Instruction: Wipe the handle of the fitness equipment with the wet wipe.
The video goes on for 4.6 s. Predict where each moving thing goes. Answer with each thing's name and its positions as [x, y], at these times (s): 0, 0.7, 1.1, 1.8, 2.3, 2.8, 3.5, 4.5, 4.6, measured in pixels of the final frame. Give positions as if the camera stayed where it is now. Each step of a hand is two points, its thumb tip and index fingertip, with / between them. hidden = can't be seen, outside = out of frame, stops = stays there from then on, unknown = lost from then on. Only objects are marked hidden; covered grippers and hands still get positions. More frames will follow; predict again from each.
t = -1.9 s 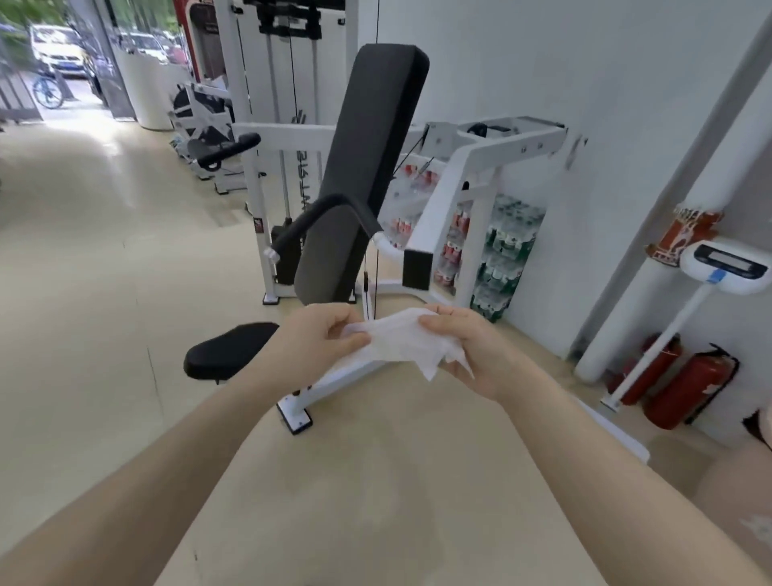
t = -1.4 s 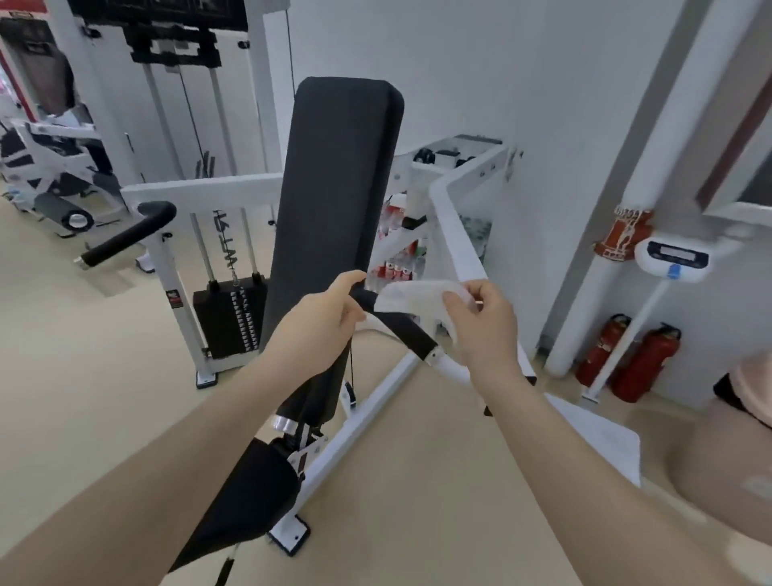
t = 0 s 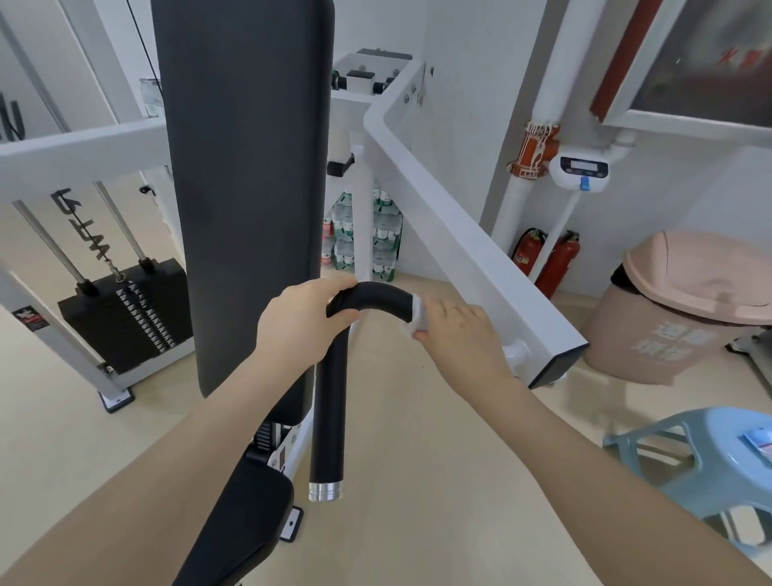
white wet wipe: [417, 314] [314, 327] [320, 355] [332, 385] [323, 439] [311, 470] [351, 419] [296, 344] [303, 349]
left hand: [354, 303]/[357, 273] [321, 337]/[310, 323] [308, 325]/[316, 314] [268, 337]/[285, 329] [325, 339]/[335, 320] [330, 344]/[339, 323] [330, 345]/[338, 327] [259, 344]/[274, 336] [275, 349]/[289, 349]
right hand: [420, 351]/[435, 327] [361, 328]/[326, 319] [333, 349]/[323, 326] [312, 352]/[328, 364] [303, 422]/[319, 452] [299, 446]/[285, 471] [347, 406]/[352, 415] [331, 325]/[333, 324] [334, 342]/[327, 342]

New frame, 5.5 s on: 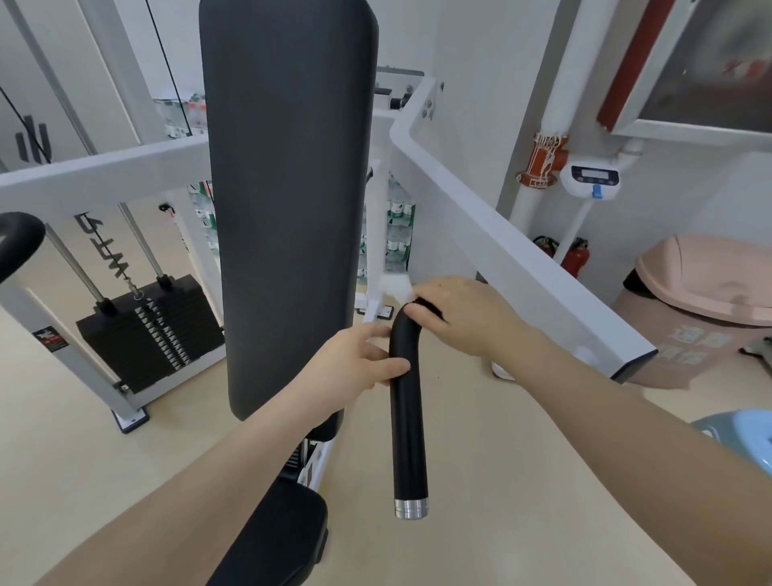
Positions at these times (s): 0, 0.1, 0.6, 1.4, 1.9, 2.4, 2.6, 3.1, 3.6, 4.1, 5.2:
white wet wipe: [397, 288] [390, 291] [404, 294] [401, 287] [417, 314] [434, 396] [445, 411] [447, 402] [505, 349] [502, 347] [430, 313]
left hand: [410, 360]/[402, 328] [414, 355]/[406, 313] [418, 349]/[412, 312] [416, 349]/[413, 307] [399, 290]/[401, 301] [393, 288]/[418, 333] [420, 292]/[433, 333] [460, 332]/[452, 348] [444, 343]/[470, 359] [485, 330]/[482, 320] [409, 350]/[408, 302]
right hand: [405, 303]/[411, 305] [403, 307]/[405, 306] [426, 309]/[424, 298] [424, 293]/[422, 297] [418, 284]/[411, 308] [434, 368]/[408, 368] [464, 367]/[438, 390] [460, 376]/[429, 365] [558, 365]/[575, 374] [499, 349]/[491, 319] [429, 316]/[443, 305]

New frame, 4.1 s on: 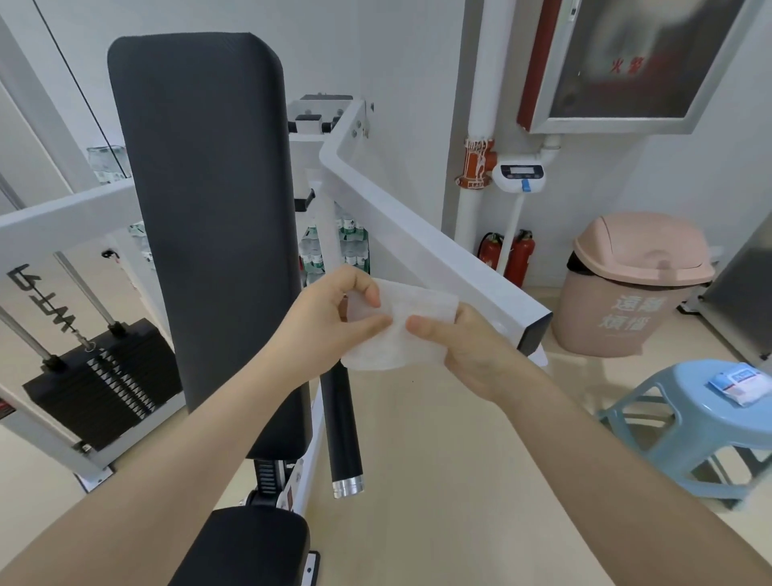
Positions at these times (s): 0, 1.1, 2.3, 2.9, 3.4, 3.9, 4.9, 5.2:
white wet wipe: [399, 326] [355, 311] [315, 364] [397, 356] [398, 320] [340, 330] [343, 403] [344, 426]
left hand: [385, 315]/[376, 305] [335, 346]/[330, 304] [259, 368]/[271, 361] [303, 335]/[316, 324] [336, 324]/[344, 292] [333, 326]/[341, 297] [328, 365]/[329, 360] [294, 387]/[300, 379]
right hand: [397, 328]/[389, 304] [351, 314]/[368, 302] [310, 408]/[337, 411] [423, 313]/[380, 340] [411, 311]/[407, 306] [348, 300]/[337, 303] [340, 383]/[331, 388] [350, 461]/[353, 395]

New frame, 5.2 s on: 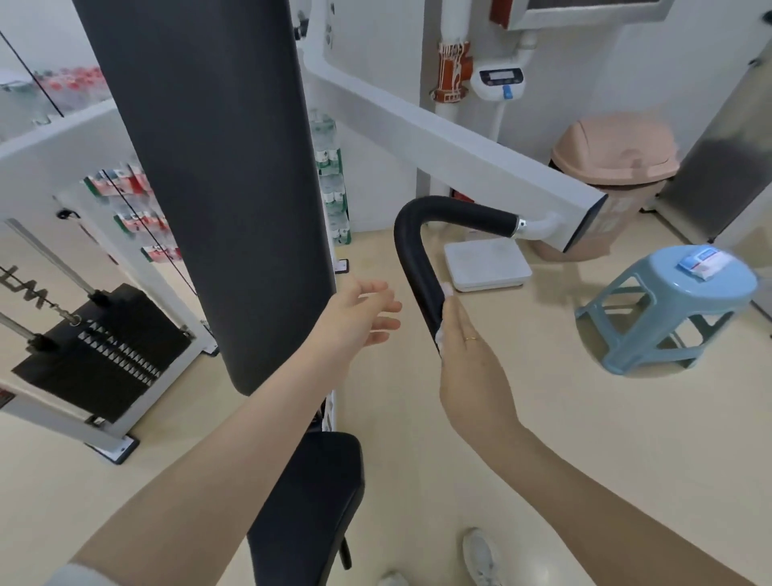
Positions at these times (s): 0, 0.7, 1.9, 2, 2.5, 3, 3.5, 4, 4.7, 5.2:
white wet wipe: [443, 320] outside outside outside outside outside outside outside outside outside
left hand: [392, 291]/[390, 285] outside/[185, 578] outside outside outside outside outside outside outside outside
right hand: [456, 349]/[446, 291] [187, 583]/outside outside outside outside outside outside outside outside outside

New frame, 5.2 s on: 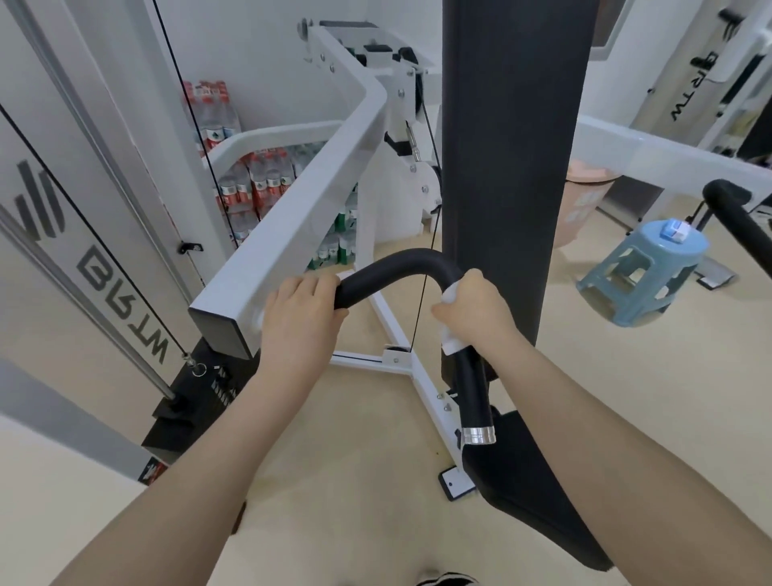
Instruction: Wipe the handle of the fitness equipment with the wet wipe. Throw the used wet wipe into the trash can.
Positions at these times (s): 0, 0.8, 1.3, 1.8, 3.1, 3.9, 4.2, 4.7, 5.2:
white wet wipe: [451, 320] [364, 268] [430, 287] [452, 386] outside outside outside outside [716, 124]
left hand: [334, 316]/[326, 294] [332, 314]/[310, 313] [325, 328]/[320, 316] [384, 347]/[381, 342] outside outside outside outside [723, 125]/[717, 125]
right hand: [440, 305]/[455, 288] [349, 333]/[337, 287] [445, 293]/[440, 240] [462, 356]/[450, 340] outside outside outside outside [720, 128]/[716, 125]

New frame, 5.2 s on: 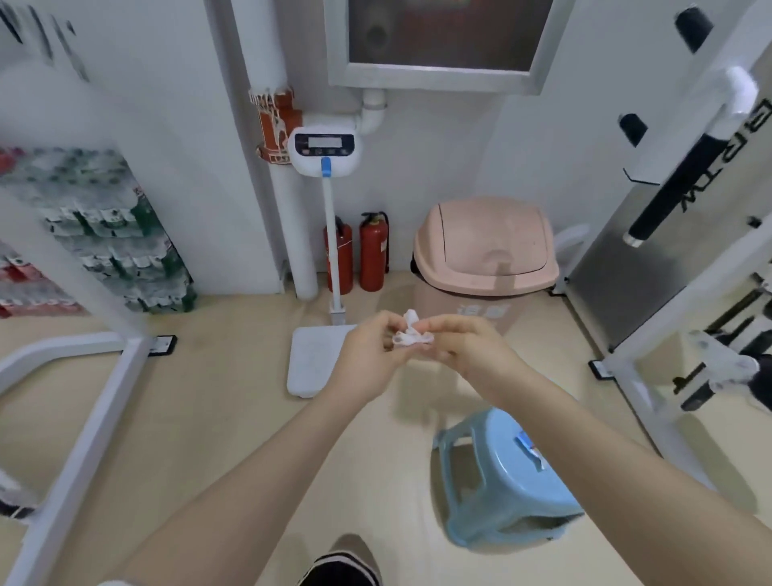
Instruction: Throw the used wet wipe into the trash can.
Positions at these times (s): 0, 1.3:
pink trash can swing lid: [492, 240] [488, 217]
left hand: [431, 339]/[414, 335] [416, 224]/[421, 223]
right hand: [421, 344]/[411, 334] [467, 257]/[468, 264]

